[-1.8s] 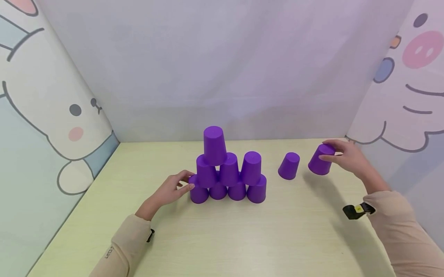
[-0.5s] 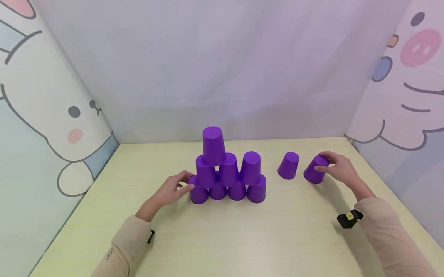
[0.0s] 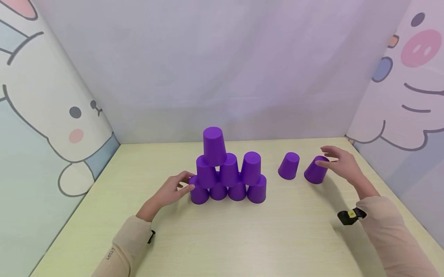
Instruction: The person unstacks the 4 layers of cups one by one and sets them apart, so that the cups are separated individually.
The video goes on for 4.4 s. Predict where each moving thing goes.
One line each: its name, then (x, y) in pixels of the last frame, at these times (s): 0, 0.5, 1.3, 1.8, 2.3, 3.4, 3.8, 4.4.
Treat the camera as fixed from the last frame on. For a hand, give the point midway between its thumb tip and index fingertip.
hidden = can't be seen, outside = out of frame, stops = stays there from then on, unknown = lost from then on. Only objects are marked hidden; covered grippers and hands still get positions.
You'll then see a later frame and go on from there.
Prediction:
right hand: (322, 155) (319, 144) (310, 132) (300, 128) (290, 127) (266, 129) (259, 131) unknown

